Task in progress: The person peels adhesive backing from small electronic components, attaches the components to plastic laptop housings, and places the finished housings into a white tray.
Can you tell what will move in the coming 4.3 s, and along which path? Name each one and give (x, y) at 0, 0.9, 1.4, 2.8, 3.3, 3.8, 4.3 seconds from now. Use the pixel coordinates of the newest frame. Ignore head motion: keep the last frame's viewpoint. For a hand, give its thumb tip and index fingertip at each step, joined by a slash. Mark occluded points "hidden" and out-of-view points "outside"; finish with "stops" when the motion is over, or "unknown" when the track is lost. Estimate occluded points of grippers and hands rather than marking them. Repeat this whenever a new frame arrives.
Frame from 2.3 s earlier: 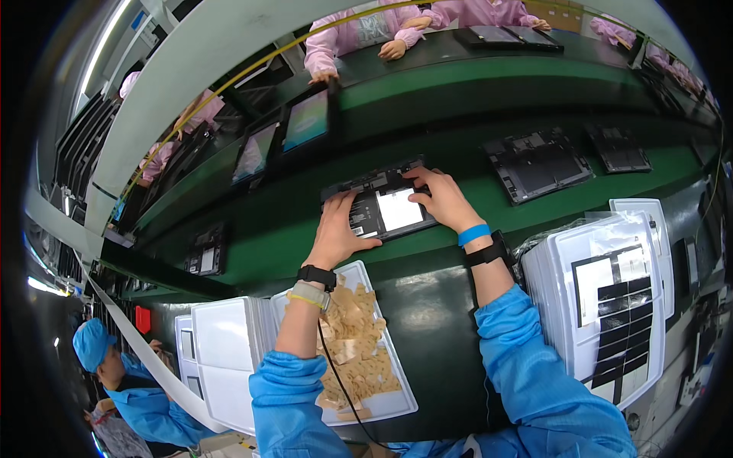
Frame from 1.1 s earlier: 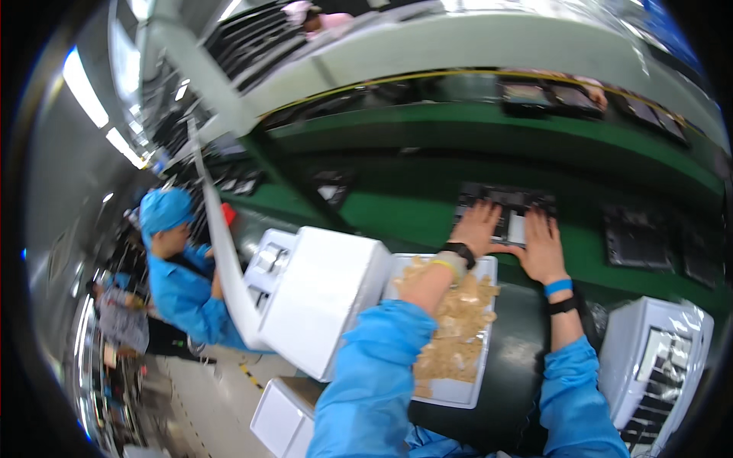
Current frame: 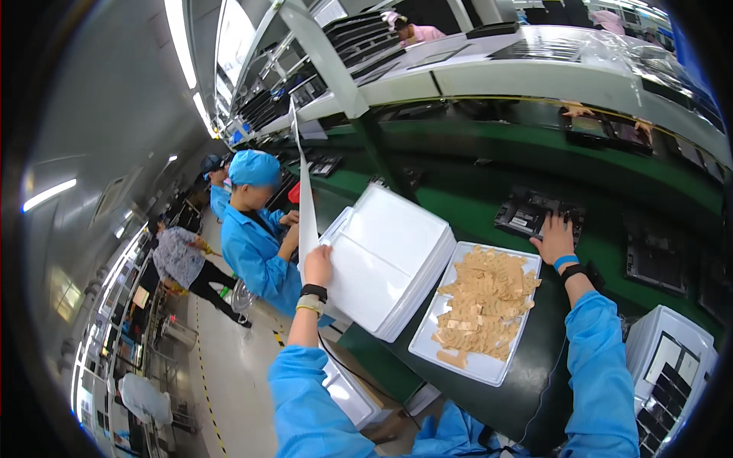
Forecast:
black plastic device housing: (539, 218) (526, 210) (514, 196) stops
flat black battery with white label: (535, 222) (520, 219) (512, 196) stops
flat black battery with white label: hidden (390, 243) (390, 243) (499, 238) (492, 229) (493, 230) (480, 224)
white two-compartment plastic tray: (380, 258) (325, 393) (330, 392) (346, 347) stops
left hand: (330, 244)/(329, 249) (303, 424)/(305, 422) (301, 397)/(284, 388) (500, 224)/(489, 200) (489, 211)/(476, 199) (510, 222)/(484, 196) (487, 209)/(475, 197)
right hand: (530, 238)/(550, 211) (537, 229)/(544, 205) (545, 198)/(540, 194) (531, 212)/(528, 199) (517, 219)/(516, 210) (514, 226)/(513, 217) (500, 236)/(500, 228)

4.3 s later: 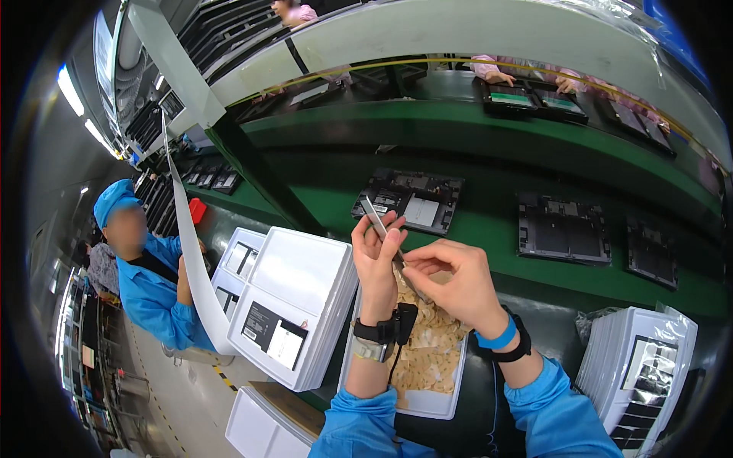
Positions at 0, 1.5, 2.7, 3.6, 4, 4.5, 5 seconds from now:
black plastic device housing: (562, 228) (562, 228) (530, 220) (514, 219) (507, 217) (509, 220) (491, 209)
flat black battery with white label: (387, 240) (574, 209) (532, 227) (514, 227) (509, 228) (507, 227) (489, 218)
left hand: (393, 227)/(376, 208) (551, 230)/(544, 165) (527, 242)/(526, 220) (498, 249)/(502, 196) (496, 250)/(493, 196) (504, 255)/(493, 203) (272, 348)/(268, 310)
right hand: (416, 263)/(415, 251) (597, 207)/(605, 181) (561, 220)/(566, 204) (538, 232)/(549, 205) (523, 252)/(539, 206) (511, 246)/(531, 208) (502, 223)/(513, 205)

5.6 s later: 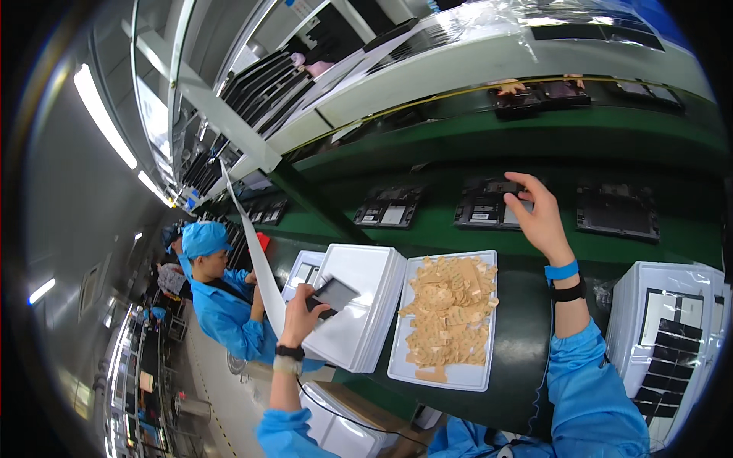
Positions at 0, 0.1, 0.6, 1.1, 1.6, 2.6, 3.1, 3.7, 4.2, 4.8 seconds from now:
black plastic device housing: (617, 212) (617, 212) (617, 212) (617, 212) (617, 212) (617, 212) (617, 212) (548, 220) (535, 219) (531, 219)
flat black battery with white label: (330, 299) (335, 290) (455, 238) (440, 231) (441, 230) (405, 231) (354, 244) (524, 194) (579, 207) (539, 218)
left hand: (328, 304)/(312, 287) (342, 291)/(320, 265) (458, 238)/(433, 212) (439, 226)/(419, 213) (451, 231)/(427, 202) (400, 227)/(397, 211) (338, 248)/(345, 209) (529, 213)/(514, 160) (547, 250)/(540, 217) (526, 229)/(519, 183)
right hand: (506, 195)/(506, 173) (492, 201)/(489, 183) (489, 208)/(484, 194) (465, 225)/(462, 215) (468, 223)/(465, 217) (442, 262)/(438, 254) (512, 218)/(513, 214) (581, 200)/(596, 190) (609, 207)/(615, 188) (565, 215)/(567, 195)

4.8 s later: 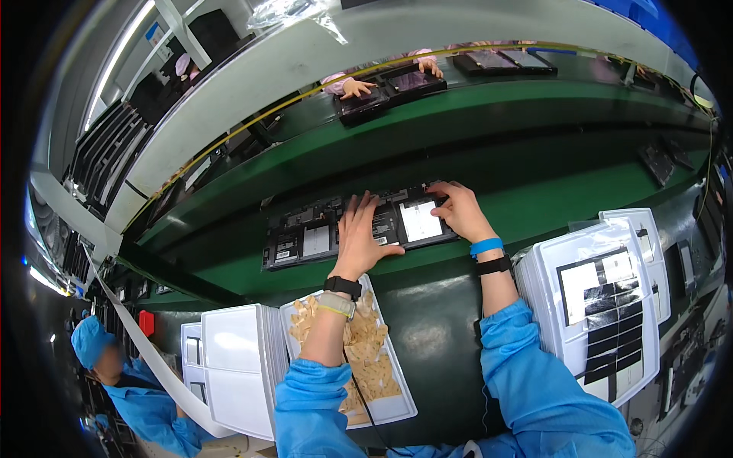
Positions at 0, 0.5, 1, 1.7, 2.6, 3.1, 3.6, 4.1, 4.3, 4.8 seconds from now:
black plastic device housing: (399, 221) (393, 219) (376, 224) (360, 239) (327, 268) (330, 264) (322, 270) (315, 265) (323, 273) (323, 273)
flat black battery with white label: (405, 223) (396, 227) (385, 233) (365, 247) (337, 271) (339, 264) (330, 266) (321, 267) (330, 271) (330, 271)
flat black battery with white label: hidden hidden hidden hidden hidden (242, 392) (242, 392) (243, 394) (234, 382) (335, 340)
white two-compartment plastic tray: (235, 369) (235, 369) (235, 369) (235, 369) (176, 395) outside outside outside stops
left hand: (394, 238)/(373, 193) (392, 253)/(373, 204) (387, 259)/(369, 206) (374, 244)/(340, 224) (170, 440)/(172, 438) outside outside (247, 415)/(228, 381) (238, 396)/(218, 378) (328, 339)/(307, 292)
right hand: (434, 211)/(431, 189) (423, 219)/(421, 196) (413, 248)/(413, 196) (392, 242)/(402, 205) (398, 240)/(388, 226) (410, 226)/(401, 211) (409, 232)/(400, 217) (404, 243)/(394, 229) (406, 244)/(398, 231) (379, 346)/(374, 317)

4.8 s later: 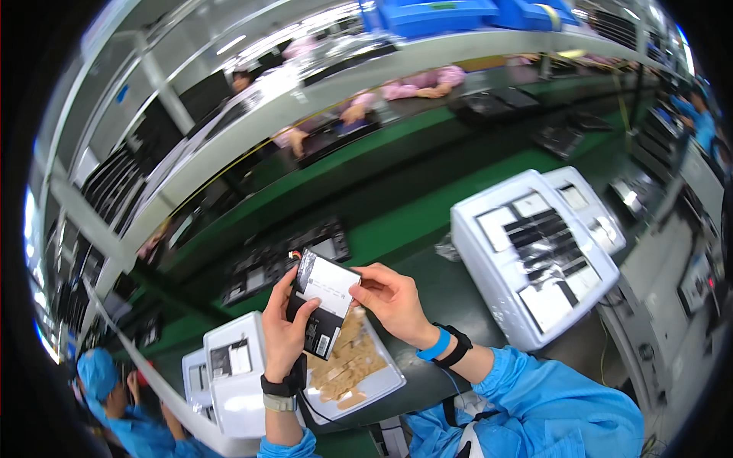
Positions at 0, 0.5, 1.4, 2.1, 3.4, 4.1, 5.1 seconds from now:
flat black battery with white label: (321, 303) (382, 316) (401, 354) (352, 359) (236, 378) stops
left hand: (315, 301)/(296, 265) (377, 313)/(364, 275) (397, 352)/(364, 339) (367, 353)/(331, 343) (205, 373)/(207, 373) (531, 237)/(524, 201) (541, 241)/(524, 223)
right hand: (352, 289)/(345, 269) (419, 299)/(409, 280) (424, 346)/(416, 336) (382, 374)/(375, 365) (500, 428)/(479, 422) (579, 278)/(583, 234) (563, 211)/(558, 191)

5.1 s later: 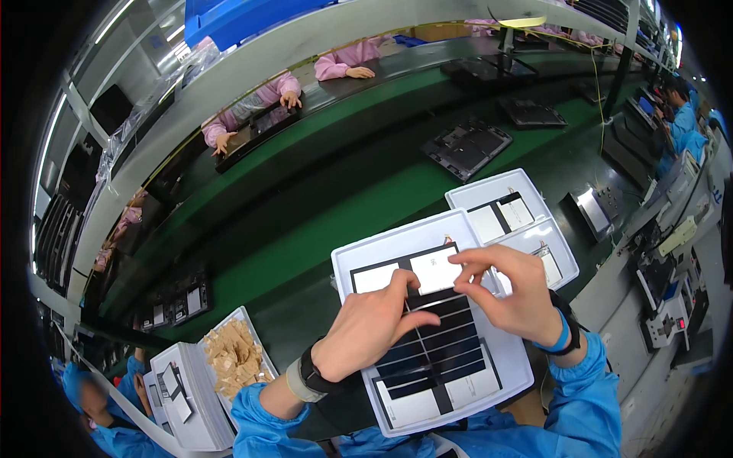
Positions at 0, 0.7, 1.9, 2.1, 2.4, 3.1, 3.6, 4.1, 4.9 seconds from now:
clear sheet of black tape strips: (427, 340) (413, 347) (414, 349) (414, 351) (413, 350) (427, 340) (418, 384) (440, 454) (424, 440)
black tape strip: (438, 298) (441, 257) stops
black tape strip: hidden hidden hidden hidden hidden (394, 310) (382, 361) (480, 359) (466, 353)
left hand: (430, 312)/(410, 284) (431, 312)/(414, 272) (430, 312)/(423, 260) (430, 313)/(424, 261) (430, 310)/(422, 262) (413, 325)/(402, 273) (389, 351)/(371, 345) (427, 428)/(430, 419) (422, 398)/(446, 363)
right hand: (467, 279)/(459, 253) (461, 245)/(452, 222) (462, 245)/(454, 222) (459, 246)/(456, 222) (462, 251)/(460, 219) (451, 303)/(446, 271) (429, 360)/(426, 327) (503, 359)/(502, 320) (483, 337)/(477, 301)

